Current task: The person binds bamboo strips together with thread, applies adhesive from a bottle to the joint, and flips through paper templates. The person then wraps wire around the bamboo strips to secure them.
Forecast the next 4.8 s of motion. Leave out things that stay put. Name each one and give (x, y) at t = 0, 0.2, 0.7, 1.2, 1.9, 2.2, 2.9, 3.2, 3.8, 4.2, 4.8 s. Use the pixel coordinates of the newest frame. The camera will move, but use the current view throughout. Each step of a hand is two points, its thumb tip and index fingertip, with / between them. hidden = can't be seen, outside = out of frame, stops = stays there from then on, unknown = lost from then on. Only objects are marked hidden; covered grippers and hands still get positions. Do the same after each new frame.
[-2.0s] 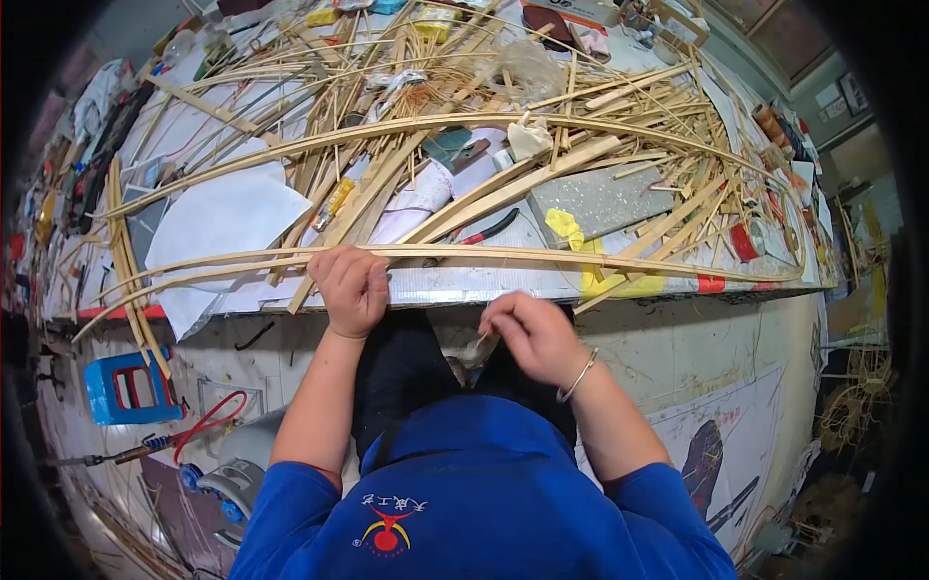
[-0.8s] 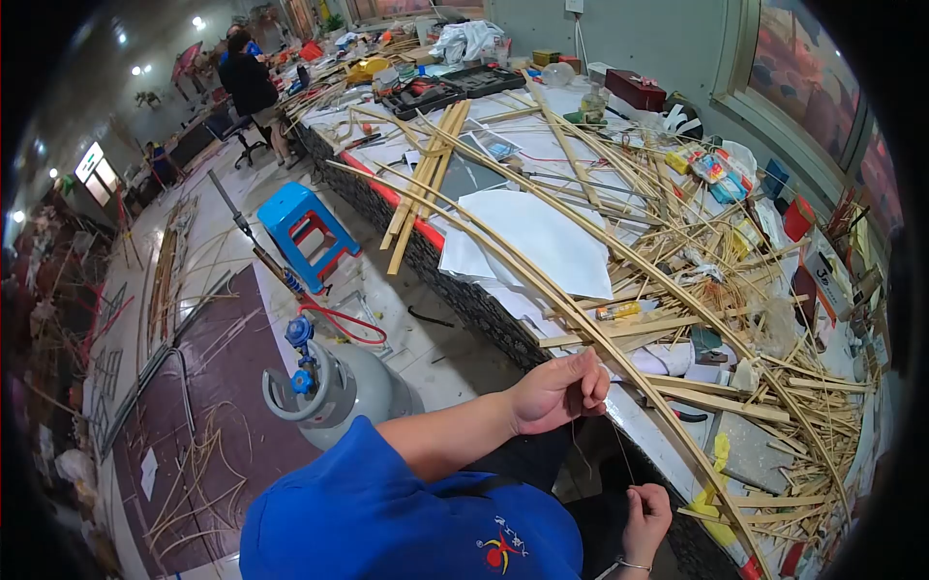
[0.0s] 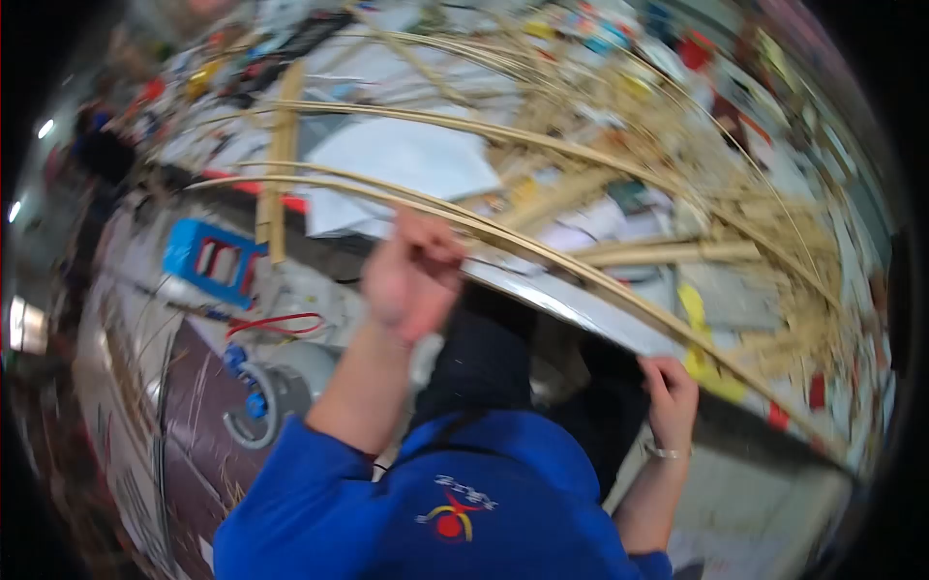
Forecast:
thin tan thread: (552, 312) (576, 315) (585, 321) (543, 323) (482, 337) (488, 332) (503, 324) (530, 337) (546, 373) (557, 398) hidden
left hand: (394, 214)/(414, 245) (393, 212)/(407, 239) (402, 221)/(412, 238) (496, 253)/(515, 262) (395, 213)/(412, 216) (387, 219)/(412, 217) (367, 217)/(373, 227) (438, 239)/(454, 254) (581, 386)/(568, 395) (569, 369)/(557, 381) (568, 306)/(556, 311)
right hand: (647, 366)/(644, 367) (662, 369)/(651, 366) (689, 376)/(678, 378) (553, 351)/(537, 347) (527, 387)/(512, 395) (533, 383)/(521, 391) (587, 378)/(576, 385) (619, 379)/(614, 393) (557, 410)/(569, 367) (558, 400)/(553, 398) (792, 379)/(797, 378)

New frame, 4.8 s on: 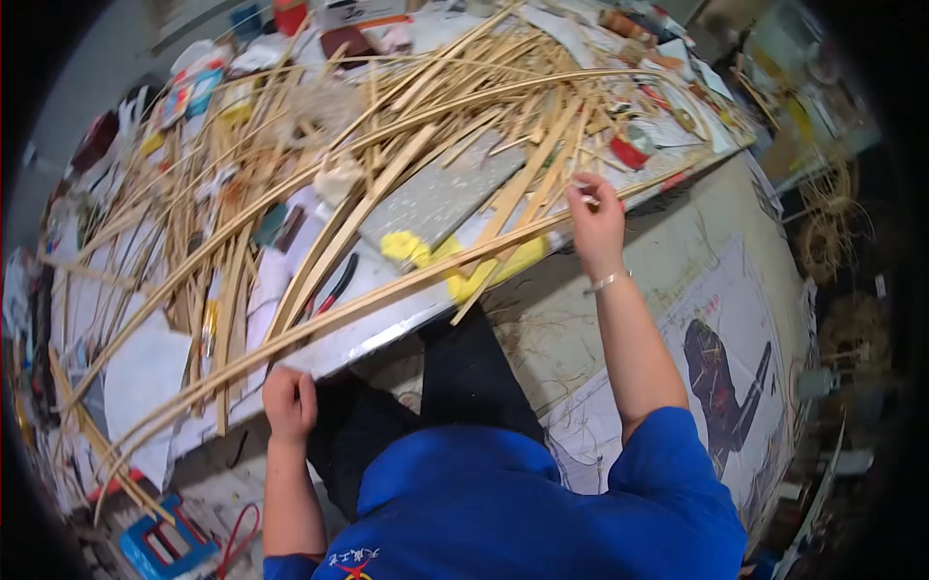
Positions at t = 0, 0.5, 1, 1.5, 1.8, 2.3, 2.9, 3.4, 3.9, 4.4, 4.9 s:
small white glue bottle: (636, 138) (636, 138) (642, 139) (625, 91) (420, 102) (256, 221) (241, 212) (244, 219) (161, 299) (146, 303) (146, 304)
left hand: (305, 374)/(303, 387) (279, 357)/(289, 379) (270, 351)/(280, 369) (283, 352)/(288, 368) (287, 358)/(291, 368) (281, 365)/(281, 374) (277, 368)/(281, 375) (279, 368)/(280, 373) (279, 368)/(282, 373) (272, 370)/(275, 377) (271, 372)/(275, 377)
right hand: (570, 190)/(576, 182) (638, 145)/(649, 147) (633, 139)/(645, 146) (621, 87)/(627, 87) (416, 104)/(419, 85) (255, 227)/(258, 206) (239, 215)/(238, 200) (236, 217)/(240, 209) (152, 302)/(153, 286) (140, 310)/(138, 294) (142, 313)/(140, 300)

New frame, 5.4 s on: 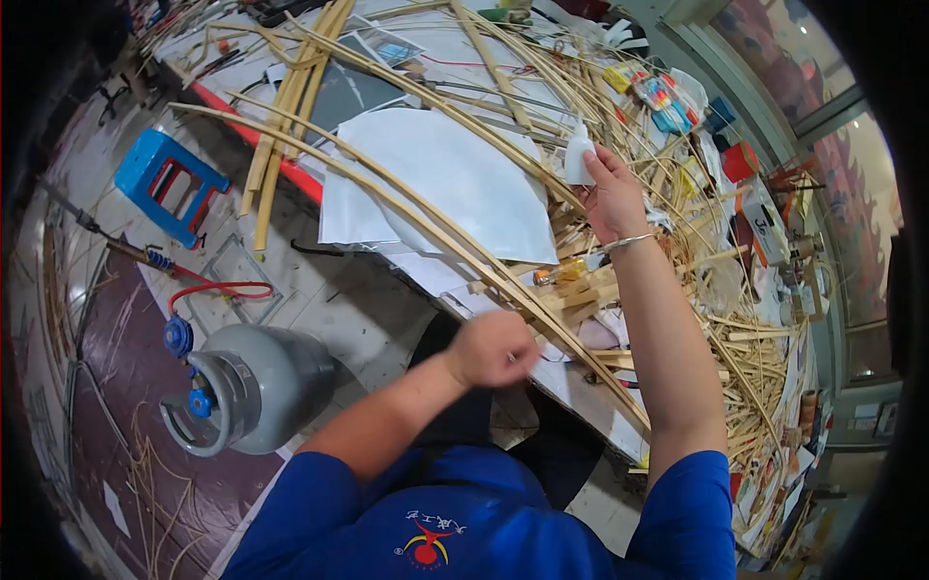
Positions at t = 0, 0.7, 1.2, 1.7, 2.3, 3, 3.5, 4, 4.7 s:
small white glue bottle: (579, 157) (564, 156) (566, 258) (556, 296) (507, 138) (471, 105) (473, 98) (469, 92) (391, 61)
left hand: (536, 350)/(521, 355) (491, 275)/(476, 287) (487, 268)/(477, 279) (434, 249)/(439, 274) (467, 236)/(455, 254) stops
right hand: (589, 152)/(582, 144) (573, 147)/(566, 144) (584, 249)/(562, 238) (572, 292)/(560, 277) (506, 129)/(506, 127) (464, 102)/(473, 93) (463, 96)/(472, 87) (468, 81)/(475, 82) (389, 56)/(396, 47)

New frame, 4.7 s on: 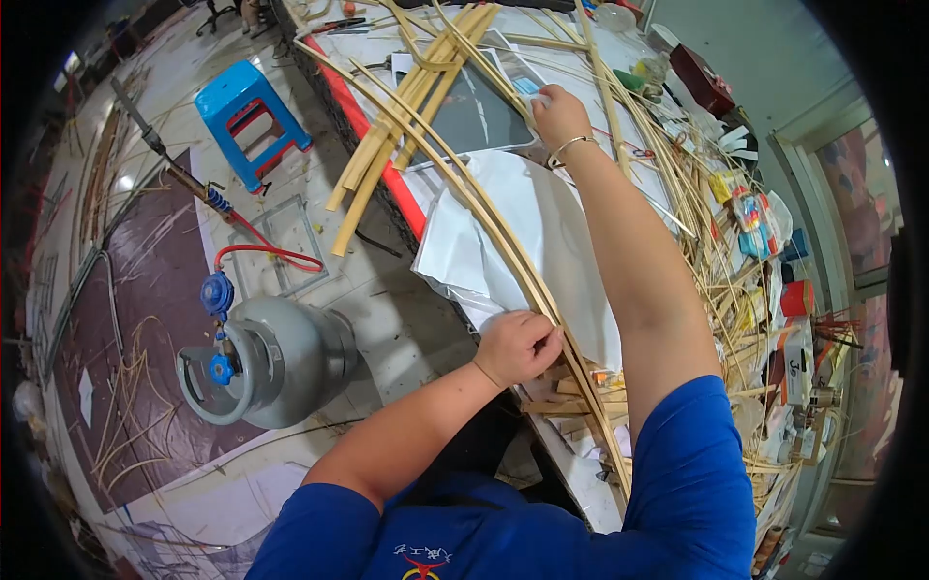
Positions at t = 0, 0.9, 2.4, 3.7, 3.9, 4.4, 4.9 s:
small white glue bottle: (533, 106) (531, 94) (773, 479) (716, 489) (717, 485) (718, 491) (714, 539)
left hand: (558, 331)/(543, 340) (559, 330)/(540, 340) (552, 321)/(544, 324) (552, 313)/(539, 329) (552, 314)/(539, 330) (556, 318)/(541, 333) (550, 309)/(531, 324)
right hand: (534, 101)/(542, 92) (533, 89)/(536, 87) (774, 500)/(781, 489) (720, 503)/(725, 497) (722, 500)/(727, 494) (723, 505)/(729, 497) (721, 545)/(720, 542)

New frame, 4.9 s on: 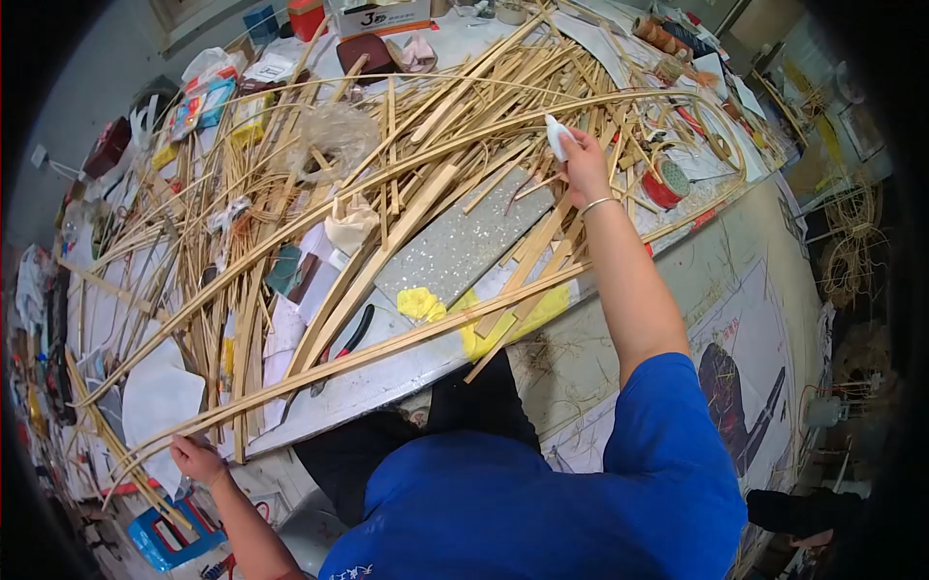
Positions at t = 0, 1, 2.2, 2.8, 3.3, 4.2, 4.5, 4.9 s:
small white glue bottle: (557, 138) (570, 131) (673, 178) stops
right hand: (559, 132)/(559, 130) (571, 130)/(577, 122) (557, 465)/(561, 466) (559, 434)/(582, 416) unknown

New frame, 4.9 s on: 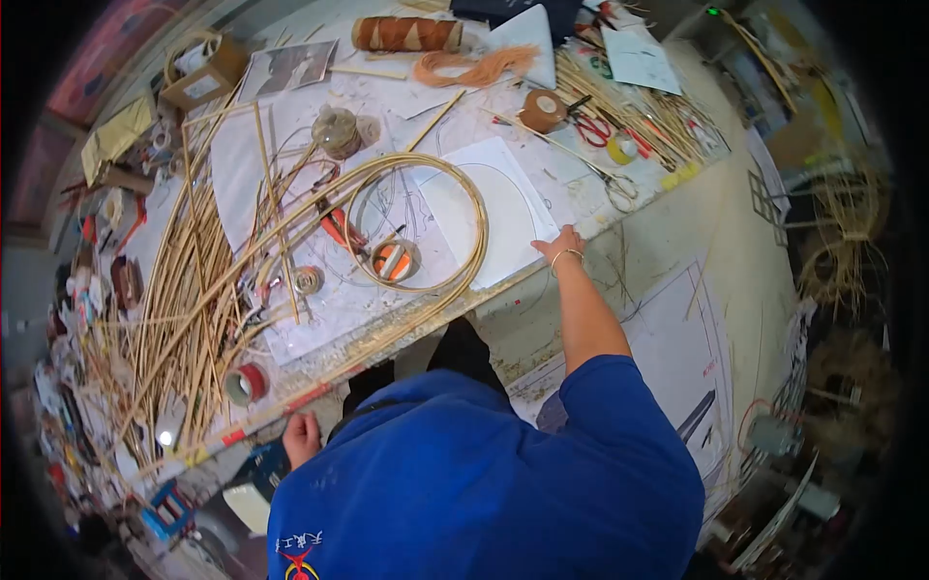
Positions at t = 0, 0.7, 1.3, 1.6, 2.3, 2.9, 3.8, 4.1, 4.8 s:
stack of white paper templates: (486, 210) (555, 150) (465, 208) (439, 245) (460, 241) (442, 251) (445, 250) (465, 236) (536, 185)
left hand: (311, 413)/(313, 430) (376, 370)/(383, 386) (441, 281)/(442, 278) (429, 304)/(426, 301) (445, 306)/(439, 297) (432, 311)/(431, 308) (444, 311)/(439, 301) (465, 306)/(457, 303) (505, 276)/(502, 281)
right hand: (536, 246)/(567, 227) (615, 194)/(610, 190) (546, 234)/(538, 233) (583, 229)/(579, 224) (525, 273)/(524, 271) (593, 235)/(591, 228) (498, 281)/(501, 269) (517, 271)/(512, 266) (591, 249)/(587, 243)

